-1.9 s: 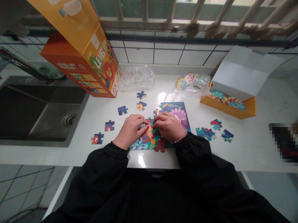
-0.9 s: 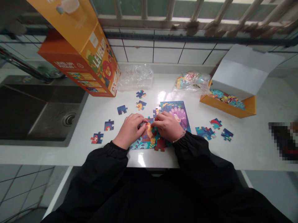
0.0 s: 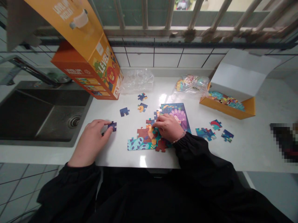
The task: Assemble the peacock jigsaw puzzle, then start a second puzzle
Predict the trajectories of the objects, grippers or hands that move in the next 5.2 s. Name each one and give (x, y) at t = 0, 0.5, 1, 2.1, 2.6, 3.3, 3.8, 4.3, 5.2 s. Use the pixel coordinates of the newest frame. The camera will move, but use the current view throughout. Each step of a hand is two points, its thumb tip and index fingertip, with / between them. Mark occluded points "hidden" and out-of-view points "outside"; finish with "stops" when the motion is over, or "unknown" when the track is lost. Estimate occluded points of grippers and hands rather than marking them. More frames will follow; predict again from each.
reddish-brown puzzle piece: (161, 146) (161, 146) (161, 146) (161, 146) (161, 146) (161, 146) (161, 146) (161, 146) (166, 154)
blue and teal puzzle piece: (209, 134) (209, 134) (209, 134) (211, 134) (219, 137) (184, 140) (183, 143) (182, 142) (171, 131)
left hand: (112, 128)/(112, 124) (106, 128)/(109, 124) (98, 129)/(102, 125) (115, 127)/(114, 121) (115, 127)/(113, 122) (117, 129)/(113, 123) (117, 128)/(115, 123) (126, 130)/(126, 125) (163, 160)/(166, 156)
right hand: (158, 125)/(154, 128) (185, 149)/(176, 146) (188, 155)/(184, 154) (209, 139)/(215, 133) (218, 143)/(227, 141) (191, 146)/(194, 134) (190, 148)/(193, 136) (188, 148)/(191, 136) (174, 137)/(179, 124)

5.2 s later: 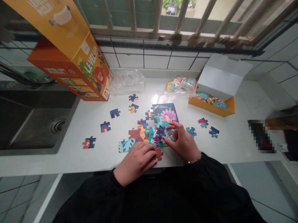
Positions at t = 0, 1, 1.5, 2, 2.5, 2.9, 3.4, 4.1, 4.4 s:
blue and teal puzzle piece: (162, 131) (147, 125) (148, 124) (148, 123) (148, 122) (149, 122) (148, 123) (151, 124) (150, 124)
left hand: (155, 160)/(157, 156) (156, 161)/(156, 156) (156, 160)/(157, 156) (156, 160)/(156, 157) (156, 160)/(157, 156) (156, 160)/(157, 156) (157, 161)/(156, 157) (148, 132)/(150, 129) (148, 132)/(149, 130)
right hand: (165, 137)/(169, 124) (149, 129)/(152, 128) (150, 128)/(147, 122) (152, 127)/(148, 124) (151, 127)/(147, 125) (153, 129)/(147, 125) (154, 132)/(147, 124) (159, 127)/(153, 128) (159, 128)/(153, 128)

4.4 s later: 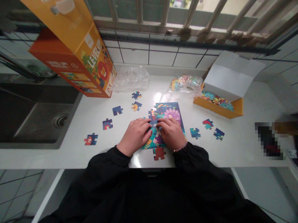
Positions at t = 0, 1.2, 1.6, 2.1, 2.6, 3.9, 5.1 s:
dark blue edge puzzle piece with leaves: (219, 134) (219, 134) (219, 134) (219, 134) (219, 134) (205, 131) (169, 132)
left hand: (151, 132)/(152, 129) (178, 166)/(171, 163) (172, 165)/(169, 167) (170, 165)/(173, 163) (159, 159)/(161, 158) (147, 146)/(152, 133) (165, 139)/(164, 129)
right hand: (162, 127)/(156, 127) (161, 131)/(156, 129) (161, 133)/(155, 133) (161, 137)/(155, 138) (189, 130)/(184, 128) (201, 134)/(201, 127) (180, 139)/(180, 131)

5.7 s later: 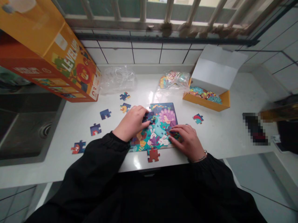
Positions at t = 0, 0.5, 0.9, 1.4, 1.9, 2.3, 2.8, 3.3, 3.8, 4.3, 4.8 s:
dark blue edge puzzle piece with leaves: (150, 118) (148, 107) (146, 105) (140, 105) (133, 109) (139, 108) (141, 108) (141, 109) (141, 106) (147, 107) (148, 107)
dark puzzle piece with green and red foliage: (175, 134) (175, 135) (175, 135) (175, 135) (183, 130) (189, 130) stops
left hand: (149, 122)/(149, 116) (146, 110)/(148, 105) (144, 109)/(146, 104) (140, 108)/(140, 103) (133, 113)/(132, 108) (137, 112)/(137, 109) (139, 112)/(139, 108) (140, 112)/(140, 109) (139, 110)/(140, 106) (143, 105)/(150, 107) (147, 112)/(149, 106)
right hand: (171, 137)/(172, 132) (171, 137)/(171, 132) (171, 137)/(171, 132) (171, 137)/(172, 132) (182, 134)/(184, 126) (190, 136)/(193, 129) stops

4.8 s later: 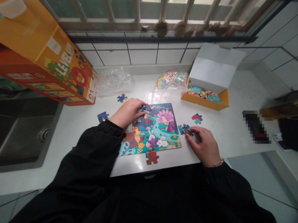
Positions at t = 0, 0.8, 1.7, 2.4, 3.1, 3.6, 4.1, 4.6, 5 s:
reddish-brown puzzle piece: (152, 157) (152, 157) (152, 157) (152, 157) (152, 157) (152, 157) (155, 161) (158, 168) (156, 142)
blue puzzle piece with red animal face: hidden (73, 152) (74, 153) (83, 150) (145, 145) (155, 140) stops
dark blue edge puzzle piece with leaves: (146, 108) (135, 137) stops
dark puzzle piece with green and red foliage: (188, 130) (188, 131) (184, 134) (180, 138) (177, 140) stops
left hand: (145, 113)/(146, 107) (133, 135)/(134, 133) (71, 153)/(66, 144) (85, 152)/(76, 152) (145, 144)/(144, 141) (146, 140)/(147, 138) (155, 164)/(157, 159) (153, 173)/(162, 165) (156, 150)/(160, 143)
right hand: (188, 135)/(190, 129) (187, 136)/(190, 130) (185, 143)/(188, 134) (181, 144)/(182, 134) (178, 145)/(180, 138) (186, 134)/(188, 130) stops

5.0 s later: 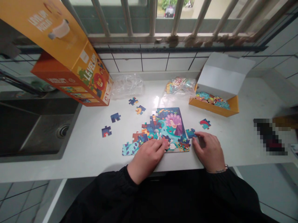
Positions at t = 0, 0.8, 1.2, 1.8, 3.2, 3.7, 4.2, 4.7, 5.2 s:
reddish-brown puzzle piece: (164, 144) (159, 149) (152, 148) stops
dark blue edge puzzle piece with leaves: (143, 138) (143, 138) (143, 138) (143, 139) (148, 129) (150, 122) (153, 110) stops
left hand: (164, 151)/(168, 144) (157, 158)/(162, 153) (143, 152)/(145, 145) (140, 144)/(141, 135) (148, 135)/(141, 137) (150, 124)/(146, 117) (152, 112)/(151, 107) stops
right hand: (195, 139)/(196, 135) (170, 146)/(170, 137) (169, 146)/(172, 139) (177, 149)/(180, 139) (184, 147)/(185, 141) stops

